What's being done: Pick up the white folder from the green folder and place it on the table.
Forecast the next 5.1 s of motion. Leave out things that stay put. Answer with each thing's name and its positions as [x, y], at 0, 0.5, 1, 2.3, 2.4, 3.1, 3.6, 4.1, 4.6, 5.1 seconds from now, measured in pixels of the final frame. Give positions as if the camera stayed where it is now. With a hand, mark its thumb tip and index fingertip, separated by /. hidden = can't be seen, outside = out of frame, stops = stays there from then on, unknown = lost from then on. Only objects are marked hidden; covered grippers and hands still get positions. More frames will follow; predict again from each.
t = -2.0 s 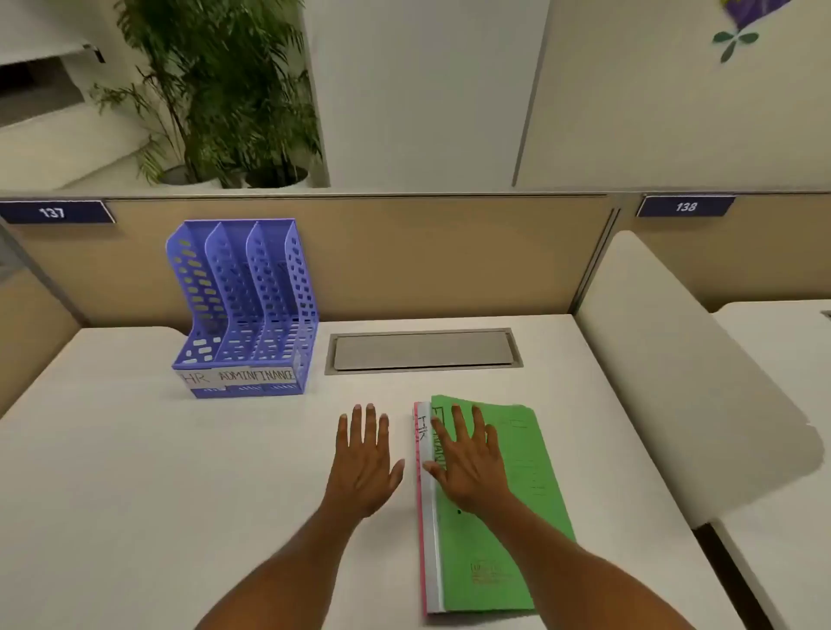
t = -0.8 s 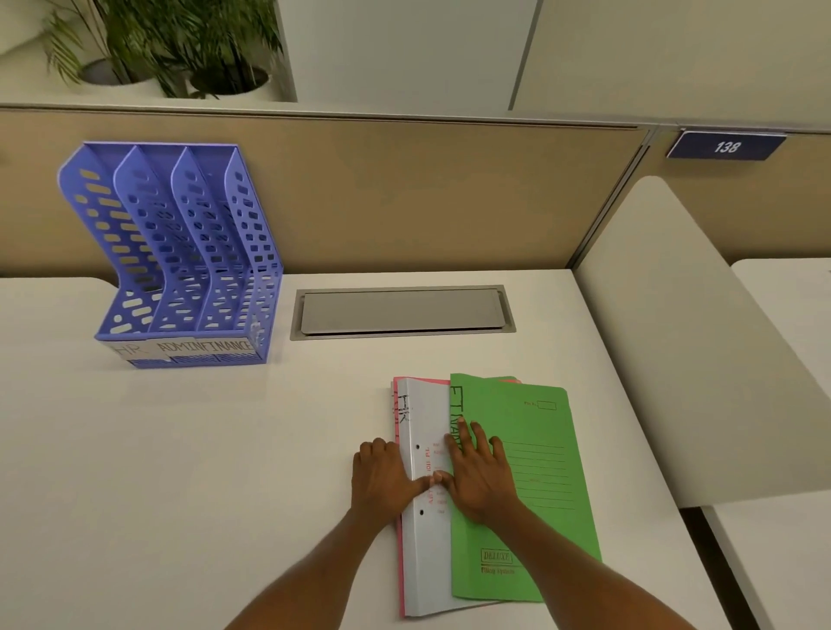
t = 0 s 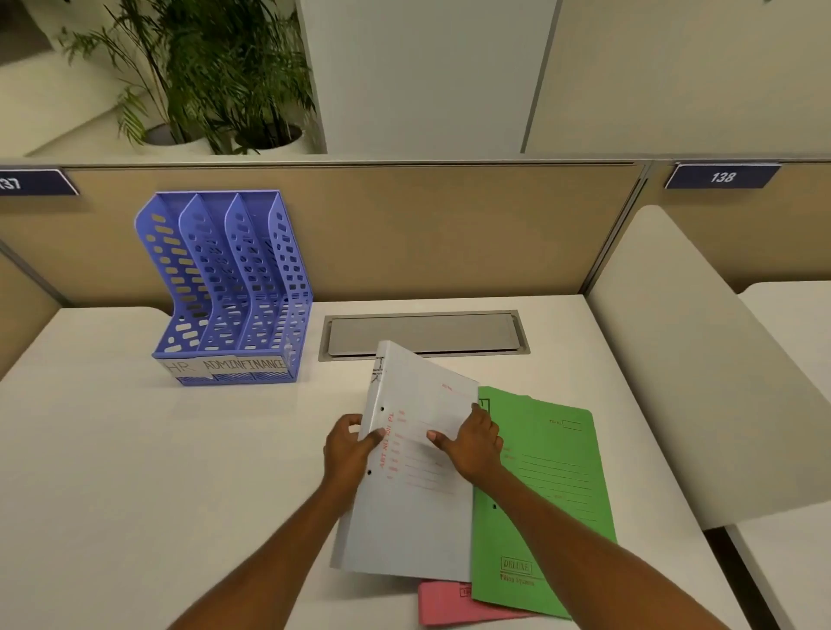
white HR folder with red print: [415, 465] [401, 422] [477, 462] [520, 486] [520, 482] [453, 444] [393, 424] [348, 442] [266, 454] [133, 483]
white HR folder with printed form: hidden hidden hidden [430, 426] [428, 424] [351, 476] [274, 482] [234, 519] outside outside
left hand: [384, 431]/[368, 422] [347, 395]/[333, 390] [385, 417]/[403, 432] [456, 450]/[445, 460] [447, 435]/[429, 459] [335, 377]/[343, 392] [271, 352]/[274, 353] [232, 368]/[249, 366] [170, 416]/[174, 416] [51, 462]/[36, 446]
right hand: [426, 431]/[476, 405] [439, 394]/[451, 408] [518, 442]/[516, 444] [565, 471]/[559, 467] [565, 468]/[558, 464] [503, 425]/[492, 424] [444, 402]/[440, 401] [404, 400]/[415, 393] [328, 411]/[337, 409] [200, 447]/[211, 447]

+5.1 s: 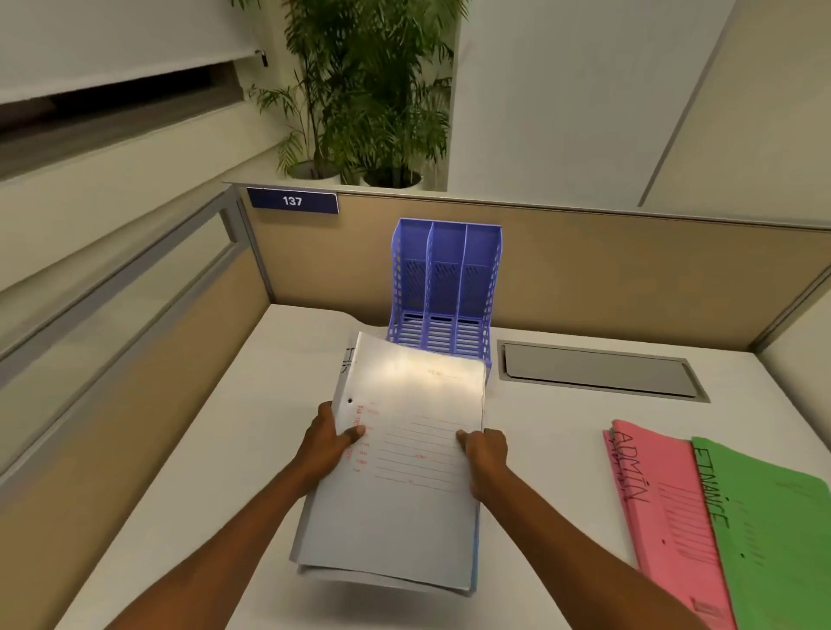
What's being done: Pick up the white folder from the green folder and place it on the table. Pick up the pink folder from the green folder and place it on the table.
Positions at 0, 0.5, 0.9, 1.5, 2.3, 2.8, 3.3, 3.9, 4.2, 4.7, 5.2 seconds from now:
white HR folder with red print: [403, 457] [361, 480] [346, 492] [353, 498] [350, 471] stops
white HR folder with printed form: [383, 581] [328, 592] [313, 598] [322, 600] [353, 601] hidden hidden hidden hidden hidden hidden
pink ADMIN folder: [673, 520] [673, 520] [673, 520] [673, 520] [673, 520] [673, 520] [673, 520] [673, 520] [682, 535] [685, 526] [642, 465]
left hand: [364, 424]/[344, 410] [320, 450]/[299, 440] [309, 461]/[286, 451] [309, 471]/[287, 461] [370, 454]/[354, 431] [494, 442]/[473, 416] [618, 462]/[589, 430] [668, 507]/[628, 479] [670, 509]/[629, 489] [664, 495]/[664, 482] [614, 425]/[617, 416]
right hand: [459, 436]/[466, 437] [406, 462]/[422, 448] [384, 478]/[408, 461] [383, 494]/[418, 465] [418, 481]/[441, 486] [528, 474]/[547, 482] [645, 480]/[663, 474] [691, 512]/[692, 496] [688, 512]/[692, 499] [675, 495]/[692, 483] [673, 459]/[697, 453]

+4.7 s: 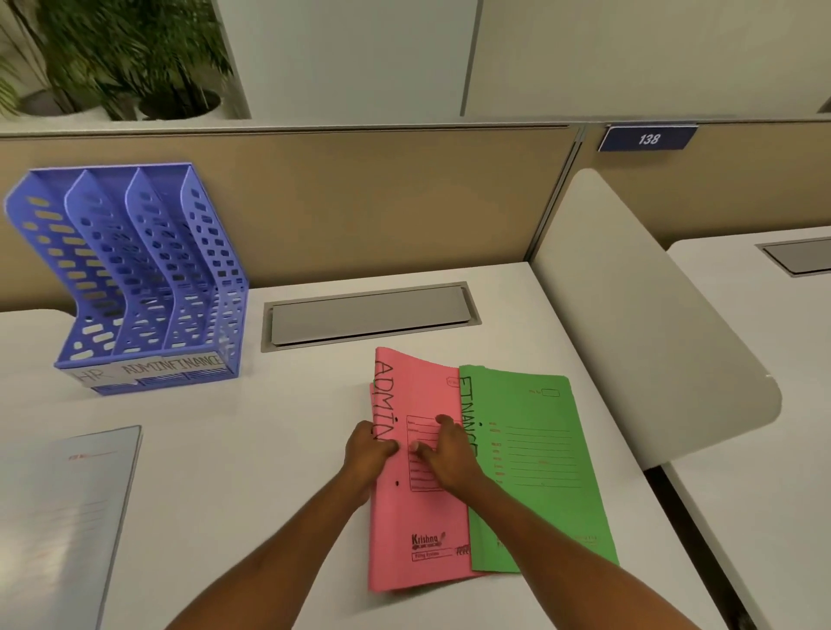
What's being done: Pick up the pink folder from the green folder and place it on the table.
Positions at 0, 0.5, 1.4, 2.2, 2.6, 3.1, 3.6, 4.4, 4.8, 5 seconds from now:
pink ADMIN folder: [422, 468] [372, 423] [466, 418] [494, 464] [500, 466] [482, 440] [466, 420] [392, 387] [349, 399] [324, 405]
pink ADMIN folder: hidden [394, 566] hidden [387, 491] [394, 474] [373, 456] [366, 426] [266, 432] [223, 485] [326, 597]
green FINANCE folder: hidden [407, 467] [407, 467] [407, 467] [407, 467] [393, 447] [435, 439] stops
left hand: [394, 447]/[395, 433] [323, 394]/[330, 382] [365, 355]/[400, 371] [378, 447]/[385, 446] [399, 422]/[409, 429] [372, 377]/[372, 387] [349, 348]/[344, 357] [246, 325]/[259, 336] [221, 338]/[248, 354] [180, 343]/[256, 349]
right hand: [410, 441]/[437, 419] [400, 409]/[437, 389] [508, 409]/[508, 400] [532, 455]/[531, 446] [537, 457]/[535, 446] [524, 428]/[518, 414] [513, 410]/[505, 395] [440, 375]/[434, 362] [411, 376]/[405, 358] [378, 371]/[371, 361]

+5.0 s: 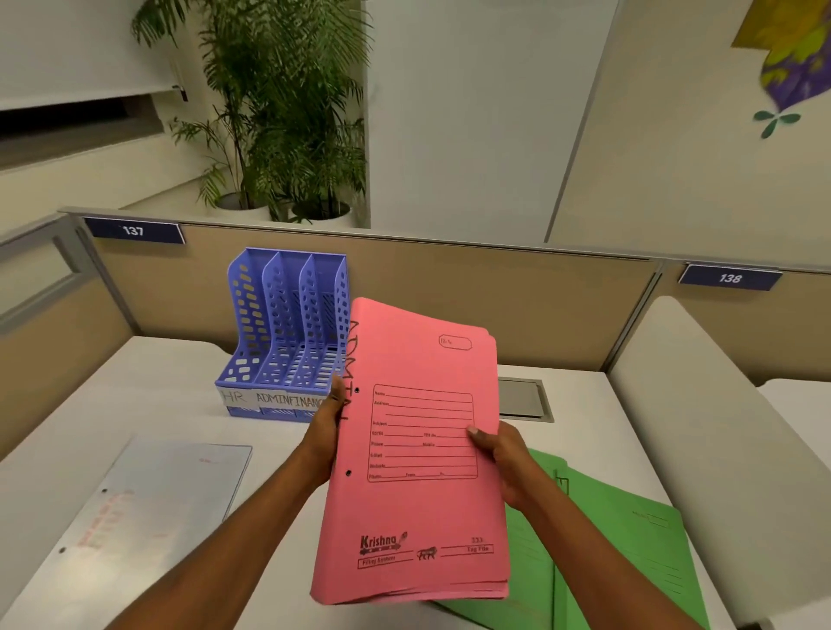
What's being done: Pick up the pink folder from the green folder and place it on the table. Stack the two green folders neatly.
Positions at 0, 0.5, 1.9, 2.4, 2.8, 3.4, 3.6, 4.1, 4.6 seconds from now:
pink ADMIN folder: [418, 451] [337, 462] [289, 474] [286, 497] [290, 544] [294, 547] [296, 552] [303, 527] [303, 527]
pink ADMIN folder: [415, 598] [329, 609] [256, 392] [302, 516] outside outside outside hidden hidden
left hand: [338, 374]/[384, 390] [277, 410]/[293, 412] [230, 498]/[217, 454] [238, 482]/[212, 469] [244, 521]/[232, 507] [240, 534]/[239, 517] [237, 532]/[238, 522] [285, 504]/[275, 472] [406, 488]/[392, 448]
right hand: [465, 433]/[460, 424] [392, 443]/[391, 434] [323, 497]/[326, 477] [341, 483]/[356, 475] [340, 510]/[353, 497] [333, 519]/[353, 509] [329, 524]/[363, 513] [353, 519]/[385, 502] [454, 509]/[484, 504]

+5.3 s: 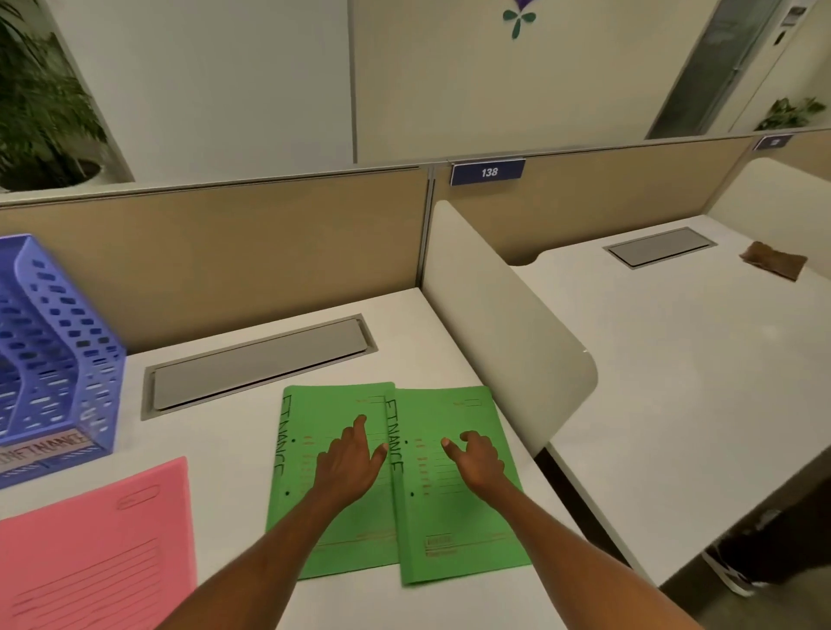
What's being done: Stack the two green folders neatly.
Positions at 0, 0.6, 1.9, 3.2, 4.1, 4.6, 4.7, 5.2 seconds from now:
green FINANCE folder: [457, 478] [461, 479] [365, 436] [343, 431] [328, 404] [325, 482] [329, 489] [336, 499]
green FINANCE folder: [335, 474] [335, 474] [335, 474] [343, 523] [264, 340] [305, 456] [313, 480] [356, 603]
left hand: [385, 443]/[360, 416] [414, 472]/[383, 458] [315, 435]/[315, 426] [293, 454]/[276, 421] [283, 443]/[250, 415] [277, 485]/[251, 485] [279, 498]/[257, 496] [284, 512]/[263, 510]
right hand: [442, 440]/[462, 438] [481, 475]/[507, 464] [405, 413]/[418, 418] [388, 399]/[388, 402] [380, 390]/[379, 374] [368, 439]/[368, 417] [367, 448]/[367, 429] [359, 465]/[377, 447]

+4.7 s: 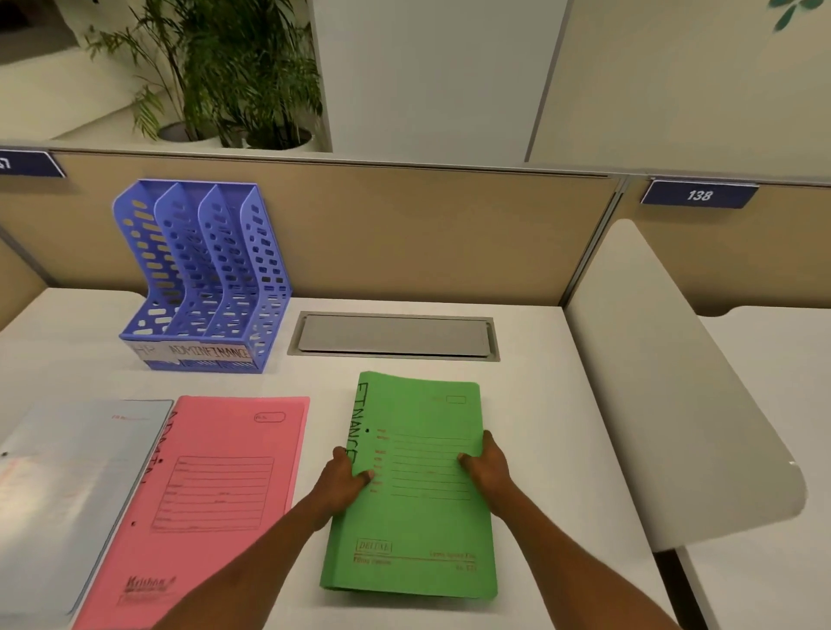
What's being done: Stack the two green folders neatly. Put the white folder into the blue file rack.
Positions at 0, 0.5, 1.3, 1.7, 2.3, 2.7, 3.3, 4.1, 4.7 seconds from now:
white HR folder with red print: [62, 496] [62, 496] [62, 496] [62, 496] [62, 496] [62, 496] [51, 486] [31, 325] outside
green FINANCE folder: [407, 473] [411, 605] [307, 621] hidden hidden hidden hidden hidden hidden
left hand: [372, 470]/[354, 459] [371, 485]/[356, 473] [107, 524]/[100, 481] outside [4, 461]/outside [20, 464]/outside outside/[4, 437] outside outside
right hand: [463, 459]/[469, 439] [450, 471]/[473, 460] [225, 494]/[279, 450] [82, 474]/[144, 431] [46, 462]/[110, 434] [57, 465]/[124, 441] [58, 450]/[127, 432] [65, 283]/[142, 270] [19, 128]/[71, 149]

